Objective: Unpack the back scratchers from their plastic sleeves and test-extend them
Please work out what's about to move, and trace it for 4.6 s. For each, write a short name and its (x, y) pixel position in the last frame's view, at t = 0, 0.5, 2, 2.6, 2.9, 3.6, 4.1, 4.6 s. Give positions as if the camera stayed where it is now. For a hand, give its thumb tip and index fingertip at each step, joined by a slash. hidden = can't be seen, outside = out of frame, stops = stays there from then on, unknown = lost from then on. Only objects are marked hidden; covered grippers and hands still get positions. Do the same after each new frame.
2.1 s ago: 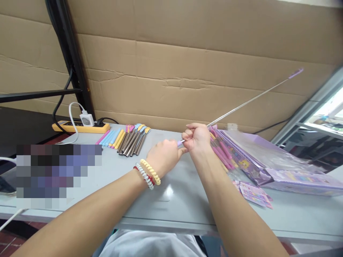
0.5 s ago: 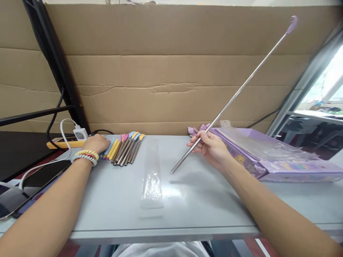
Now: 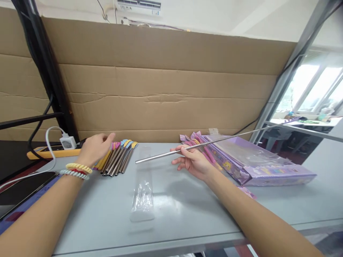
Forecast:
telescopic back scratcher with purple claw: (220, 139) (226, 134) (173, 138) (169, 154) (173, 151) (169, 151) (111, 154) hidden
left hand: (112, 137)/(107, 146) (153, 160)/(150, 163) (99, 133)/(96, 145) (157, 154)/(153, 167) (162, 162)/(163, 166) (161, 163)/(159, 168) (113, 158)/(112, 163) (121, 152)/(116, 155)
right hand: (182, 148)/(177, 149) (195, 135)/(185, 143) (246, 129)/(247, 128) (175, 146)/(177, 140) (167, 157)/(169, 152) (162, 156)/(166, 165) (180, 151)/(185, 158) (204, 147)/(205, 151)

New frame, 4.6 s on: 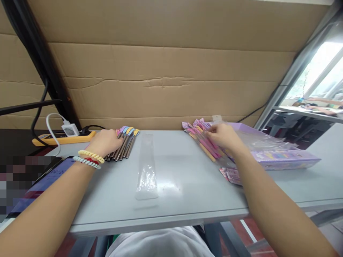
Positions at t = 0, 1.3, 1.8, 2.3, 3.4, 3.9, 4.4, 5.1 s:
clear plastic sleeve: (146, 168) (164, 158) (234, 114) hidden hidden hidden hidden hidden
telescopic back scratcher with pink claw and grip: hidden hidden hidden hidden (188, 131) (161, 147) (148, 136) (144, 131)
clear plastic sleeve: hidden hidden hidden hidden (192, 136) (166, 147) (146, 129) (143, 126)
pink label card: hidden hidden hidden hidden (180, 113) (144, 122) (119, 111) (109, 115)
left hand: (123, 138)/(117, 142) (154, 142)/(152, 140) (151, 145)/(147, 143) (152, 150)/(148, 145) (156, 153)/(154, 146) (153, 145)/(152, 130) (150, 130)/(145, 135) (144, 126)/(140, 131)
right hand: (206, 133)/(207, 137) (176, 174)/(171, 167) (234, 126)/(231, 116) unknown

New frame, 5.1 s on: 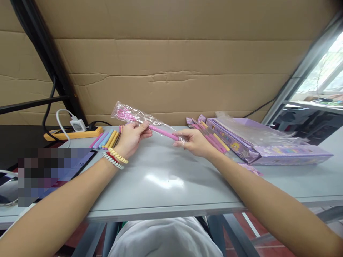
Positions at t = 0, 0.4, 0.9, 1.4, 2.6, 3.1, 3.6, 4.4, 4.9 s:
telescopic back scratcher with pink claw and grip: (149, 126) (150, 126) (153, 129) (159, 132) (171, 138) (171, 138) hidden hidden hidden
clear plastic sleeve: (148, 121) (147, 121) (143, 121) (149, 126) (148, 184) (175, 174) (186, 175) (179, 166) (173, 164)
pink label card: (116, 110) (109, 113) (103, 110) (113, 111) (155, 123) (156, 126) (172, 134) (173, 139) (171, 141)
left hand: (149, 121)/(145, 126) (129, 111)/(129, 116) (130, 111)/(130, 117) (131, 110)/(131, 116) (161, 144)/(160, 134) (154, 141)/(161, 126) (170, 144)/(170, 135) (168, 140)/(168, 141) (168, 139)/(167, 141)
right hand: (173, 144)/(171, 139) (188, 128)/(191, 132) (177, 137)/(178, 142) (177, 138)/(180, 145) (177, 140)/(183, 146) (174, 137)/(176, 137) (171, 136)/(169, 131) (179, 134)/(176, 135) (176, 139)/(176, 143)

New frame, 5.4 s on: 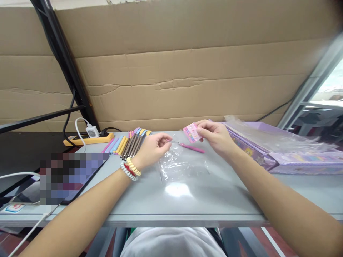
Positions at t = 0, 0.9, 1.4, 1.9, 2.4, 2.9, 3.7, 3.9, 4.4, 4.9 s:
telescopic back scratcher with pink claw and grip: (182, 145) (182, 145) (182, 145) (182, 145) (182, 145) (182, 145) (175, 144) (181, 148) (180, 141) (168, 140)
clear plastic sleeve: (180, 166) (181, 164) (182, 166) (161, 127) (282, 113) (272, 121) (256, 135) stops
pink label card: (192, 133) (256, 172) (258, 175) (261, 179) stops
left hand: (171, 144)/(172, 142) (169, 141)/(168, 132) (173, 143)/(177, 139) (152, 123)/(148, 107) (175, 143)/(174, 129) (176, 151)/(177, 139) (163, 150)/(164, 152) (166, 150)/(165, 153) (174, 150)/(173, 150) (162, 141)/(164, 133)
right hand: (194, 131)/(197, 136) (260, 169)/(262, 173) (201, 172)/(199, 148) (187, 164)/(180, 158) (272, 95)/(267, 86) unknown

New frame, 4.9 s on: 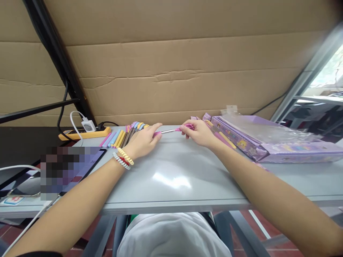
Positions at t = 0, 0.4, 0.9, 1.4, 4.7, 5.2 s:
telescopic back scratcher with pink claw and grip: (165, 132) (161, 133) (167, 110) (194, 101) (194, 115) (192, 115)
left hand: (160, 134)/(162, 127) (160, 135)/(163, 134) (136, 118)/(139, 120) (117, 113)/(122, 113) (120, 120)/(118, 123) (119, 120)/(117, 124)
right hand: (178, 127)/(180, 132) (173, 132)/(174, 135) (217, 91)/(215, 104) (305, 86)/(305, 94) unknown

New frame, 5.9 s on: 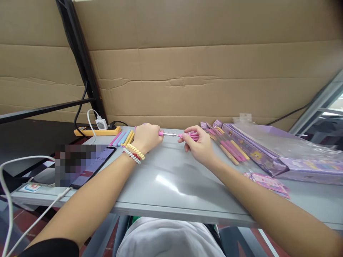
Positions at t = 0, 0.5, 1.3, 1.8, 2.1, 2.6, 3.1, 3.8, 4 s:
telescopic back scratcher with pink claw and grip: (167, 134) (169, 133) (200, 115) (200, 115) (200, 117) (201, 118) (205, 123) (182, 141) (185, 134)
left hand: (159, 132)/(155, 136) (166, 133)/(158, 135) (120, 113)/(118, 122) (121, 117)/(120, 120) (124, 118)/(122, 122) (123, 118)/(120, 124) (136, 124)/(130, 124) (175, 143)/(172, 143) (177, 141)/(178, 139)
right hand: (182, 133)/(185, 134) (187, 127)/(187, 131) (312, 106)/(321, 106) outside/(312, 100) outside/(315, 105) outside/(313, 107) (328, 113)/(313, 112) (194, 136)/(197, 127) (202, 124)/(212, 107)

